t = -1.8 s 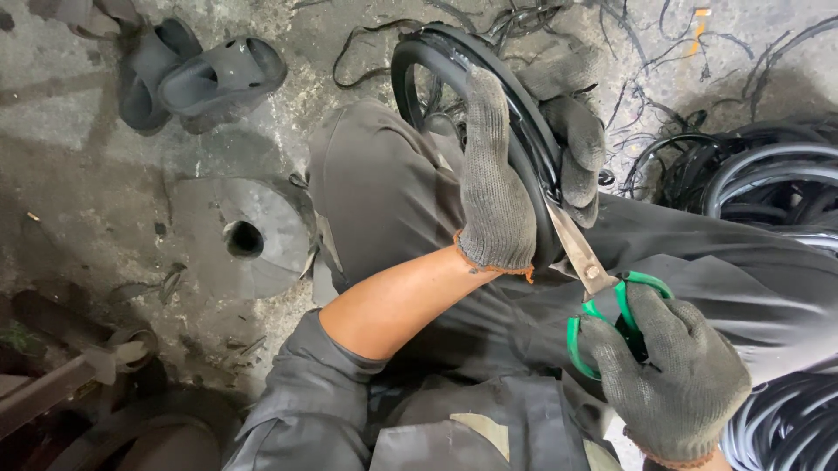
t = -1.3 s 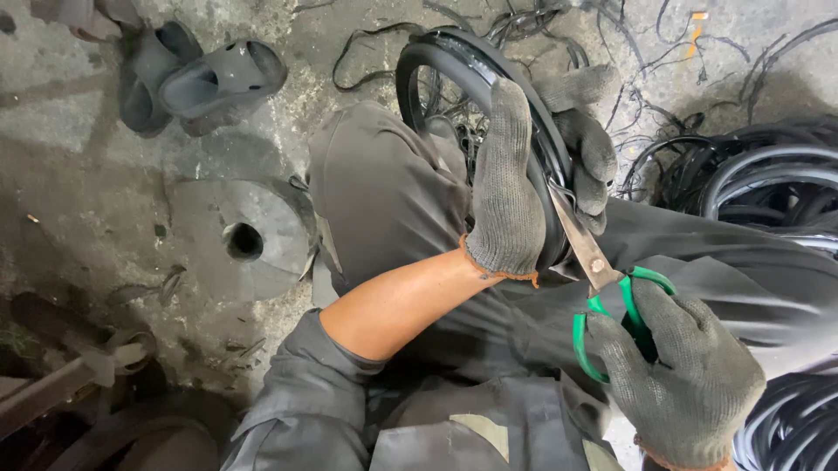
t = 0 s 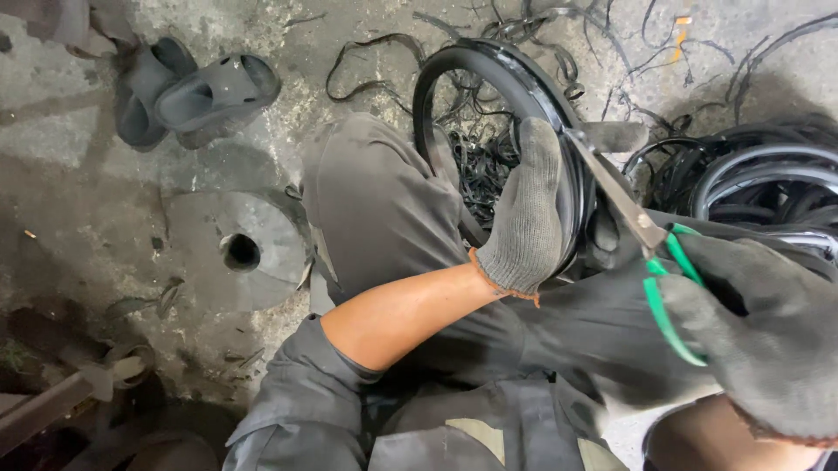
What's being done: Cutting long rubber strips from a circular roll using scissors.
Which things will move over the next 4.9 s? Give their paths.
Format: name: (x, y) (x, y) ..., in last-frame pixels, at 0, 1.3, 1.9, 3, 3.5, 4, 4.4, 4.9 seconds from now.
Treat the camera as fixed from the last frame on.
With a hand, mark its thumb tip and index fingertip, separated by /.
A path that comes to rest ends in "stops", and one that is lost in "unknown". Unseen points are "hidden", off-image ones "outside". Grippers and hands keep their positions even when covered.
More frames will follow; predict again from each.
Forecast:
black rubber ring: (504, 154) (547, 150) (488, 167) (470, 147) (468, 146) (469, 148) stops
green-handled scissors: (649, 241) (675, 232) (605, 286) (583, 311) (583, 305) (582, 299) (586, 295) (591, 288)
left hand: (534, 131)/(620, 177) (478, 111)/(602, 104) (416, 87)/(540, 76) (419, 94)/(549, 98) (403, 198)/(464, 207) (378, 212)/(440, 226) (378, 202)/(435, 220) (448, 94)/(555, 148)
right hand: (651, 288)/(650, 288) (582, 266)/(653, 239) (580, 319)/(609, 276) (573, 347)/(610, 315) (569, 339)/(607, 317) (573, 339)/(614, 307) (575, 332)/(616, 310) (577, 330)/(626, 299)

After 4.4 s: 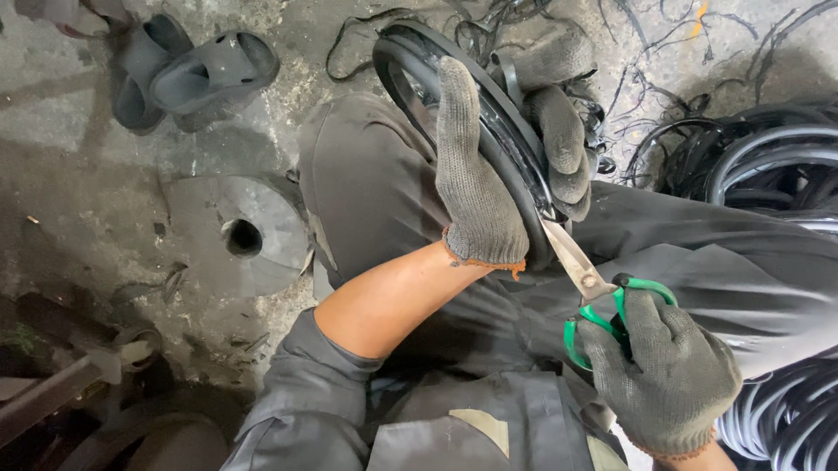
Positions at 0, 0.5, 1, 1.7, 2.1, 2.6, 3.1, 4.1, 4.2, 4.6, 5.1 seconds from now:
black rubber ring: (474, 136) (475, 140) (486, 141) (525, 126) (523, 145) (480, 129) (492, 123) (475, 127) (479, 126) (479, 123) (484, 120)
green-handled scissors: (593, 288) (598, 280) (650, 271) (775, 235) (822, 179) (602, 287) (592, 271) (606, 274) (607, 273) (608, 270) (607, 266)
left hand: (379, 194)/(438, 211) (446, 80)/(561, 135) (480, 87)/(558, 86) (535, 93)/(650, 111) (511, 96)/(595, 111) (463, 103)/(543, 64) (489, 137)/(486, 99) (494, 113)/(558, 102) (498, 113)/(533, 98) (511, 135)/(522, 94) (516, 130)/(533, 99)
right hand: (581, 325)/(624, 303) (583, 324)/(634, 292) (632, 315)/(651, 279) (741, 296)/(720, 265) (744, 270)/(749, 249) (587, 324)/(638, 287) (575, 309)/(632, 274) (603, 314)/(644, 276) (599, 315)/(642, 269) (595, 307)/(655, 271) (591, 307)/(654, 274)

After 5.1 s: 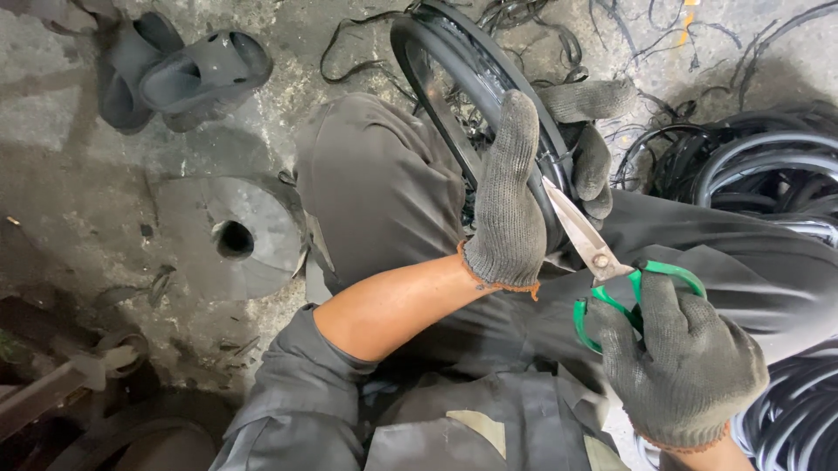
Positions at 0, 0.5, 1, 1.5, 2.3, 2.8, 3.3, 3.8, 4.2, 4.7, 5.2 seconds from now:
black rubber ring: (484, 120) (496, 122) (511, 127) (532, 135) (461, 122) (462, 120) (459, 120) (459, 120) (463, 121) stops
green-handled scissors: (605, 267) (626, 255) (756, 222) (634, 245) (593, 300) (582, 291) (581, 289) (582, 286) (583, 282) (587, 277) (592, 273)
left hand: (516, 131)/(533, 100) (520, 123)/(560, 124) (520, 109)/(568, 104) (446, 84)/(575, 59) (377, 68)/(497, 44) (367, 68)/(492, 37) (365, 67)/(487, 45) (372, 69)/(494, 37) (383, 67)/(501, 43) (396, 72)/(513, 33) (413, 90)/(502, 65)
right hand: (588, 308)/(651, 275) (618, 291)/(653, 259) (753, 272)/(688, 261) (555, 275)/(622, 240) (585, 330)/(626, 297) (576, 322)/(613, 289) (571, 317)/(611, 283) (569, 319)/(610, 297) (573, 317)/(617, 289) (584, 321)/(624, 283) (588, 323)/(633, 277)

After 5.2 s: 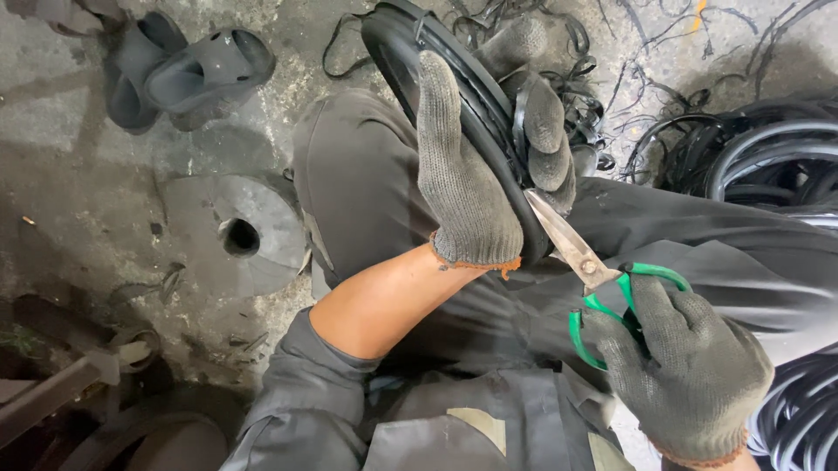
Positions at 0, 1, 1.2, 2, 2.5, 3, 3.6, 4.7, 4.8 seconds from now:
black rubber ring: (465, 123) (469, 117) (468, 120) (473, 125) (485, 128) (507, 127) (513, 112) (466, 128) (467, 128)
green-handled scissors: (594, 273) (597, 277) (594, 275) (596, 267) (593, 254) (782, 219) (612, 220) (592, 297) (592, 296)
left hand: (409, 88)/(500, 60) (381, 177)/(435, 164) (408, 108)/(493, 90) (450, 77)/(552, 77) (482, 90)/(577, 79) (465, 93)/(578, 98) (490, 145)/(591, 157) (384, 86)/(514, 40) (384, 86)/(513, 44)
right hand: (590, 324)/(637, 277) (588, 317)/(632, 284) (581, 317)/(628, 285) (593, 322)/(641, 271) (579, 303)/(632, 255) (816, 205)/(774, 195) (553, 262)/(608, 213) (586, 329)/(622, 303) (586, 330)/(624, 301)

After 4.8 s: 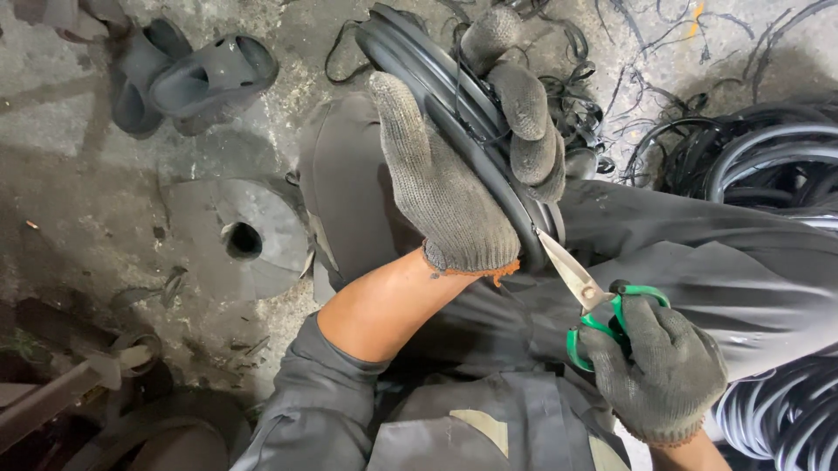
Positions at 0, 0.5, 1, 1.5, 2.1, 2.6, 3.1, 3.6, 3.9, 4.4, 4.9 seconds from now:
black rubber ring: (463, 131) (459, 128) (460, 127) (481, 138) (465, 139) (459, 138) (451, 136) (447, 136) (442, 138) (448, 133) (437, 132)
green-handled scissors: (591, 297) (588, 292) (591, 290) (620, 303) (579, 294) (580, 290) (583, 299) (564, 290) (594, 284) (576, 294) (589, 291)
left hand: (381, 90)/(507, 49) (374, 94)/(497, 61) (379, 93)/(505, 61) (409, 102)/(535, 80) (364, 96)/(492, 71) (357, 87)/(478, 65) (333, 98)/(467, 58) (331, 95)/(464, 49) (330, 97)/(460, 50) (330, 88)/(460, 49) (361, 81)/(477, 49)
right hand: (585, 331)/(622, 302) (572, 325)/(623, 300) (577, 327)/(625, 300) (603, 327)/(643, 297) (573, 321)/(606, 289) (567, 319)/(608, 292) (573, 320)/(614, 286) (548, 307)/(590, 280) (575, 307)/(606, 281) (569, 317)/(606, 282) (565, 306)/(601, 281)

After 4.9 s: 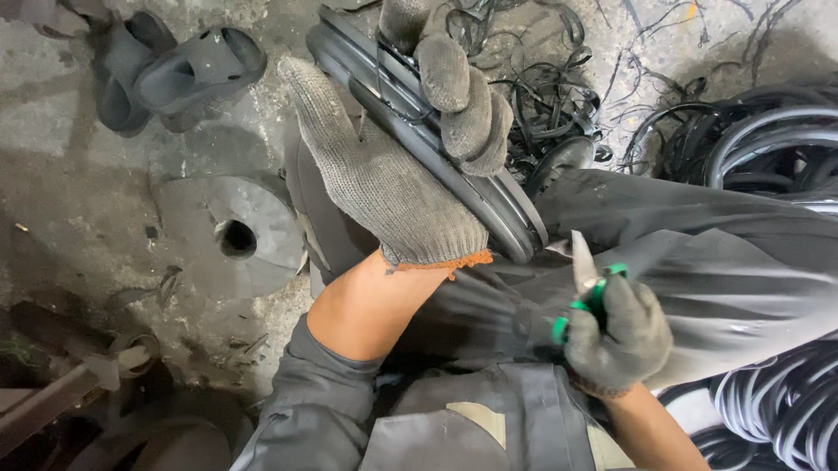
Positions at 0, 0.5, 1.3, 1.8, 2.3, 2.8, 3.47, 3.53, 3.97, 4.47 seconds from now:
black rubber ring: (427, 131) (445, 126) (451, 123) (456, 122) (459, 118) (466, 119) (468, 122) (468, 122) (462, 127) (472, 129)
green-handled scissors: (588, 288) (586, 294) (594, 287) (597, 286) (599, 279) (604, 274) (604, 267) (605, 267) (604, 266) (596, 249)
left hand: (347, 81)/(466, 45) (364, 188)/(417, 168) (361, 187)/(412, 167) (369, 185)/(419, 164) (392, 222)/(443, 200) (351, 237)/(406, 213) (368, 209)/(419, 187) (371, 210)/(422, 188) (439, 107)/(544, 68) (473, 125)/(574, 99)
right hand: (564, 303)/(600, 277) (582, 328)/(613, 296) (586, 325)/(633, 287) (588, 331)/(639, 292) (588, 327)/(643, 283) (595, 330)/(648, 289) (600, 328)/(658, 281) (599, 327)/(658, 281) (601, 322)/(665, 274) (590, 309)/(645, 258)

